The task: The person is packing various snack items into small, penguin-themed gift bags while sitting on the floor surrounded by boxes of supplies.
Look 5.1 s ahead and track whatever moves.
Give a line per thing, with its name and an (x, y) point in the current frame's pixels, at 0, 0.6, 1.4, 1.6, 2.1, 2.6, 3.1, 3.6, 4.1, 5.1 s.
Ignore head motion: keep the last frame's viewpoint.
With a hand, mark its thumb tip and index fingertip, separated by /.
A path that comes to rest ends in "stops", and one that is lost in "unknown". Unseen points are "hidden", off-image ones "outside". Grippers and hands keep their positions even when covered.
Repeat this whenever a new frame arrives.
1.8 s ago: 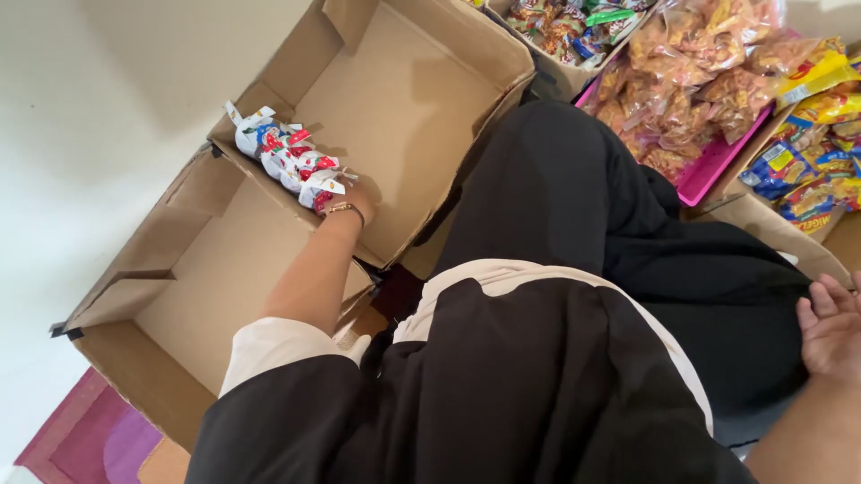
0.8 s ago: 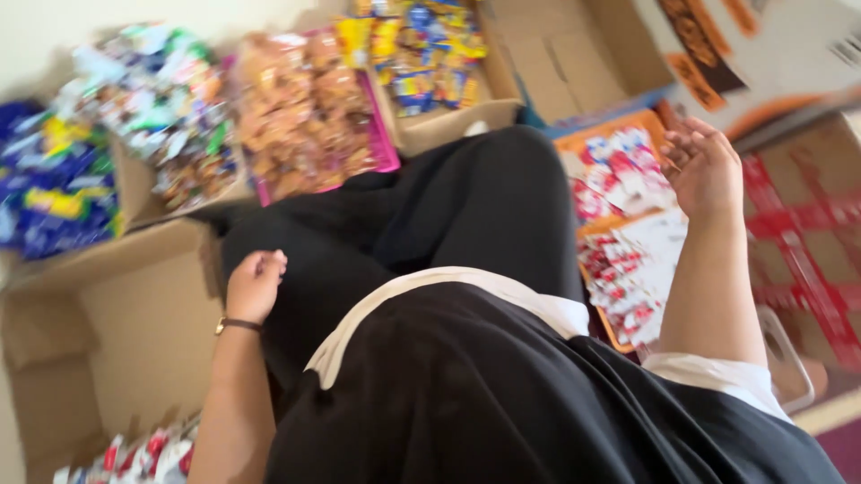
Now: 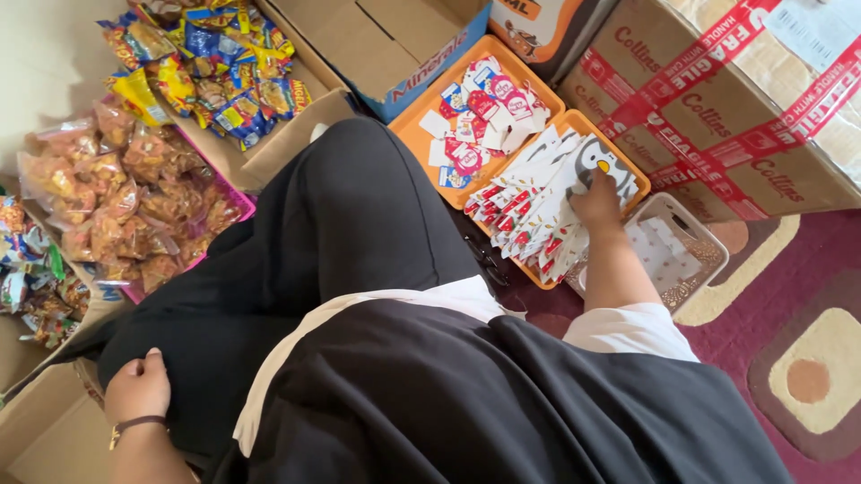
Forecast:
penguin gift bag: (596, 167) (587, 160) (333, 213) (284, 261) (261, 318) (219, 371) (188, 356) (196, 374) (251, 379) (107, 363)
left hand: (150, 349)/(158, 388) (146, 348)/(155, 386) (235, 292)/(270, 282) (218, 289)/(251, 285) (202, 308)/(228, 296) (153, 374)/(148, 332) (165, 358)/(79, 318) (189, 330)/(165, 305) (217, 345)/(224, 322) (74, 344)/(83, 328)
right hand: (575, 192)/(585, 178) (589, 143)/(587, 148) (344, 206)/(347, 202) (294, 259)/(288, 252) (227, 345)/(222, 339) (218, 363)/(229, 359) (214, 326)/(221, 327) (198, 363)/(177, 351) (270, 390)/(267, 389) (127, 245)/(106, 242)

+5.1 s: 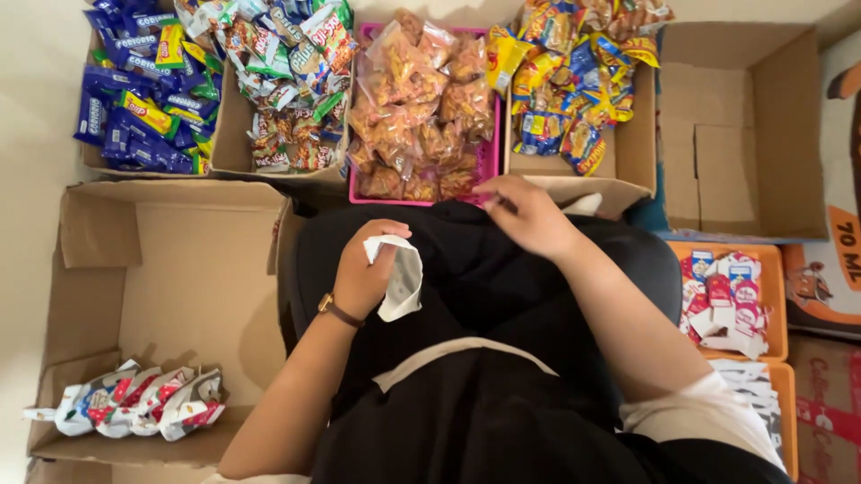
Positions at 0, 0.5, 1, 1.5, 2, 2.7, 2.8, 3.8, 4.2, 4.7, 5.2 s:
penguin gift bag: (398, 276) (392, 257) (390, 252) (395, 277) (377, 334) (375, 369) (377, 375) (375, 359) (374, 368) (373, 355) (375, 262)
clear bag of orange crackers: (457, 181) (454, 185) (451, 187) (449, 188) (416, 327) (381, 381) (358, 395) (368, 351) (367, 365) (363, 317) (358, 265)
left hand: (391, 241)/(407, 236) (377, 214)/(399, 207) (371, 208)/(398, 197) (369, 238)/(393, 221) (354, 300)/(378, 279) (369, 357)/(392, 312) (362, 346)/(392, 312) (342, 350)/(375, 316) (340, 345)/(372, 334) (355, 317)/(373, 311) (304, 189)/(312, 189)
right hand: (486, 206)/(475, 191) (458, 189)/(456, 177) (455, 201)/(460, 183) (473, 188)/(456, 170) (439, 339)/(431, 304) (391, 389)/(383, 373) (367, 408)/(359, 399) (405, 345)/(402, 355) (405, 373)/(366, 372) (398, 353)/(363, 358) (389, 277)/(363, 264)

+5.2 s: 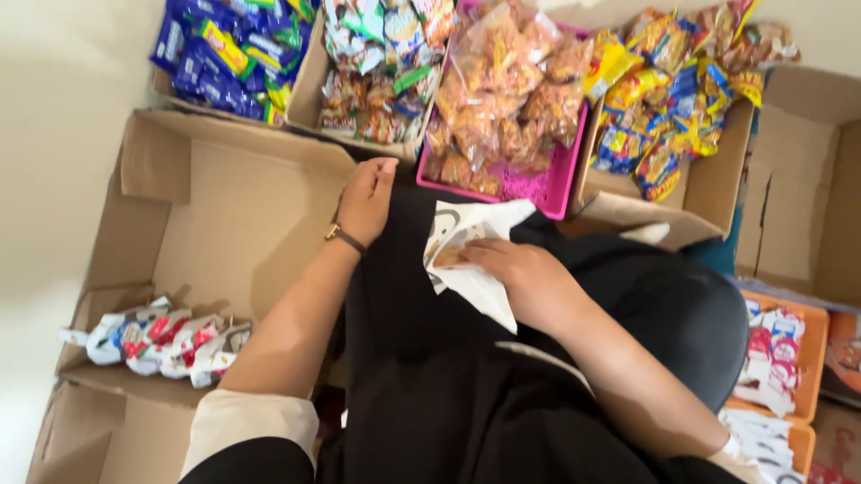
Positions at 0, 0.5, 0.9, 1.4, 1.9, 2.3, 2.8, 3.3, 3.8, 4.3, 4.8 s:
penguin gift bag: (468, 255) (470, 203) (468, 213) (457, 241) (438, 307) (432, 306) (420, 311) (405, 327) (404, 333) (393, 325) (418, 340)
clear bag of orange crackers: (451, 255) (455, 211) (456, 222) (440, 248) (422, 313) hidden hidden hidden hidden hidden hidden
orange and green snack packet: hidden hidden (356, 55) (350, 111) (358, 205) (399, 330) (398, 318) (381, 296) (387, 302) (385, 322) (405, 317)
left hand: (390, 163)/(393, 164) (362, 50)/(328, 47) (375, 59)/(344, 48) (340, 127)/(332, 99) (360, 208)/(354, 174) (383, 331)/(359, 278) (403, 324)/(417, 291) (375, 310)/(348, 269) (378, 318)/(358, 274) (368, 325)/(364, 291) (394, 318)/(388, 305)
right hand: (479, 274)/(456, 256) (486, 224)/(458, 211) (490, 238)/(463, 217) (469, 253)/(443, 242) (444, 325)/(424, 311) (443, 335)/(436, 329) (449, 347)/(414, 335) (423, 366)/(401, 332) (425, 379)/(398, 344) (428, 351)/(412, 329) (429, 339)/(422, 349)

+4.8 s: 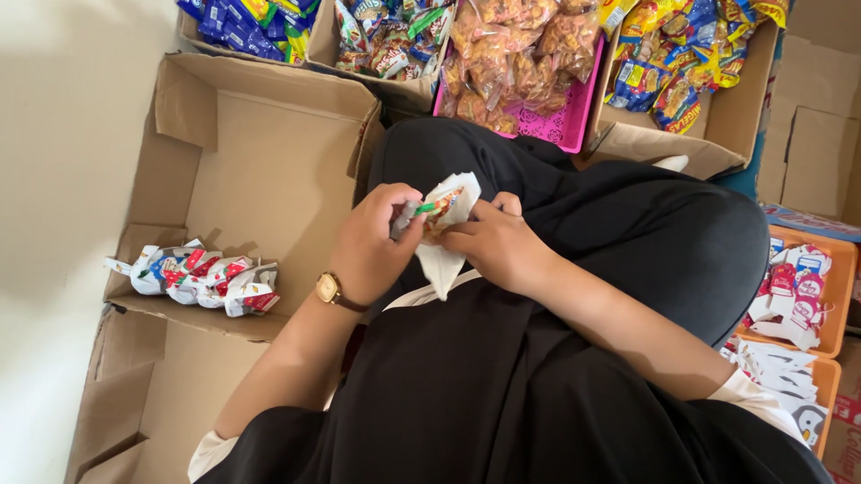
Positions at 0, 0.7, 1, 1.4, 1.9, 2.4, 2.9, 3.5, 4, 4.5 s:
penguin gift bag: (443, 235) (436, 232) (438, 227) (434, 234) (438, 236) (469, 161) (482, 93) (460, 102) (456, 125) (449, 207)
clear bag of orange crackers: hidden hidden (442, 237) (437, 246) (449, 215) (462, 178) (475, 108) (451, 110) (446, 130) hidden
yellow and green wafer bar: hidden hidden hidden hidden hidden (298, 45) (298, 45) (299, 45) (306, 60) (424, 219)
left hand: (420, 214)/(414, 197) (431, 218)/(438, 181) (436, 209)/(444, 178) (427, 226)/(446, 188) (427, 205)/(438, 209) (408, 130)/(410, 96) (288, 43)/(280, 27) (295, 44)/(294, 29) (295, 51)/(271, 31) (414, 229)/(439, 234)
right hand: (453, 238)/(446, 248) (449, 246)/(457, 261) (454, 250)/(467, 259) (455, 250)/(462, 260) (466, 250)/(449, 255) (484, 186)/(461, 179) (504, 117)/(486, 111) (485, 120)/(465, 102) (484, 125)/(466, 125) (469, 230)/(462, 215)

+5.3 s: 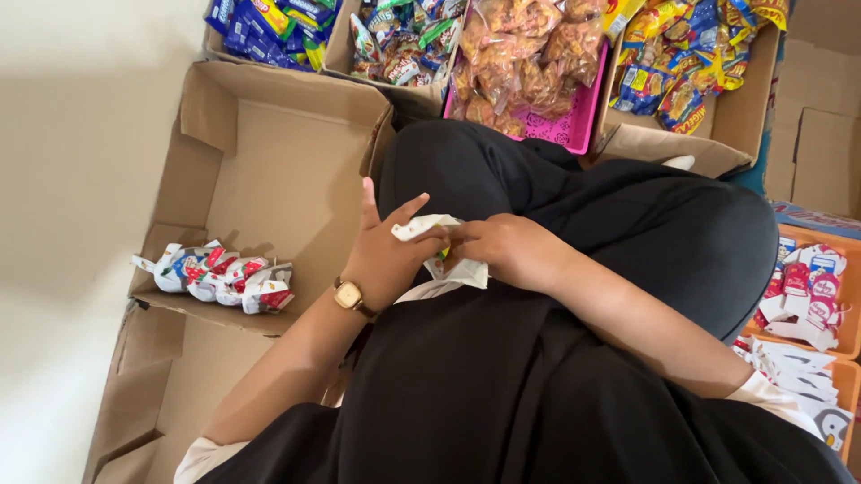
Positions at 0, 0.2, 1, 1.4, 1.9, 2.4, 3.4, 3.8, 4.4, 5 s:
penguin gift bag: (447, 250) (443, 252) (451, 242) (452, 255) (490, 236) (474, 236) (509, 253) (517, 257) (548, 260) (594, 267)
yellow and green wafer bar: (444, 250) (444, 255) (449, 246) (447, 240) (452, 228) (458, 217) hidden hidden hidden hidden
left hand: (435, 241)/(445, 241) (434, 257)/(448, 244) (454, 261)/(455, 209) (458, 280)/(460, 233) (489, 264)/(476, 222) (493, 251)/(478, 206) (519, 231)/(507, 210) (512, 219)/(517, 222) (559, 258)/(539, 224) (572, 274)/(570, 248)
right hand: (465, 258)/(453, 262) (476, 265)/(457, 256) (465, 265)/(444, 243) (523, 238)/(516, 235) (521, 227)/(524, 166) (567, 198)/(574, 137) (533, 198)/(543, 195) (564, 184)/(559, 185) (706, 154)/(738, 140) (668, 250)/(670, 244)

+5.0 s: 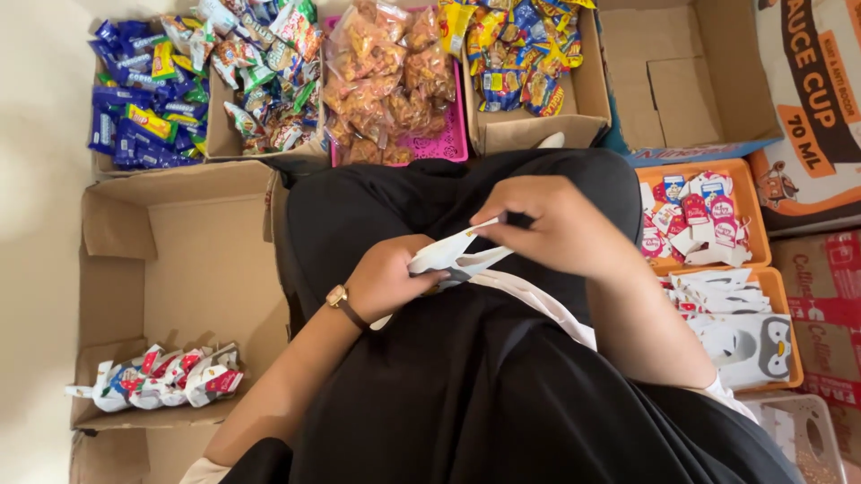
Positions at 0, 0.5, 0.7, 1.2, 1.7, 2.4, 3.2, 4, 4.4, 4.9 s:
penguin gift bag: (448, 263) (477, 252) (488, 243) (520, 234) (526, 232) (522, 229) (505, 234) (439, 249) (417, 263) (430, 286)
small paper gift tag: hidden hidden hidden hidden hidden (676, 233) (729, 170) (549, 218) (519, 225) (499, 240)
left hand: (449, 274)/(444, 251) (494, 252)/(482, 230) (503, 240)/(491, 221) (525, 228)/(521, 213) (530, 225)/(523, 211) (526, 226)/(519, 211) (519, 233)/(506, 215) (444, 257)/(437, 235) (427, 269)/(419, 251) (439, 291)/(433, 268)
right hand: (477, 232)/(475, 227) (728, 165)/(724, 170) (738, 205)/(735, 204) (639, 259)/(654, 251) (638, 250)/(640, 253) (676, 232)/(689, 225) (708, 162)/(710, 159) (582, 214)/(557, 188) (534, 231)/(527, 218) (482, 265)/(480, 212)

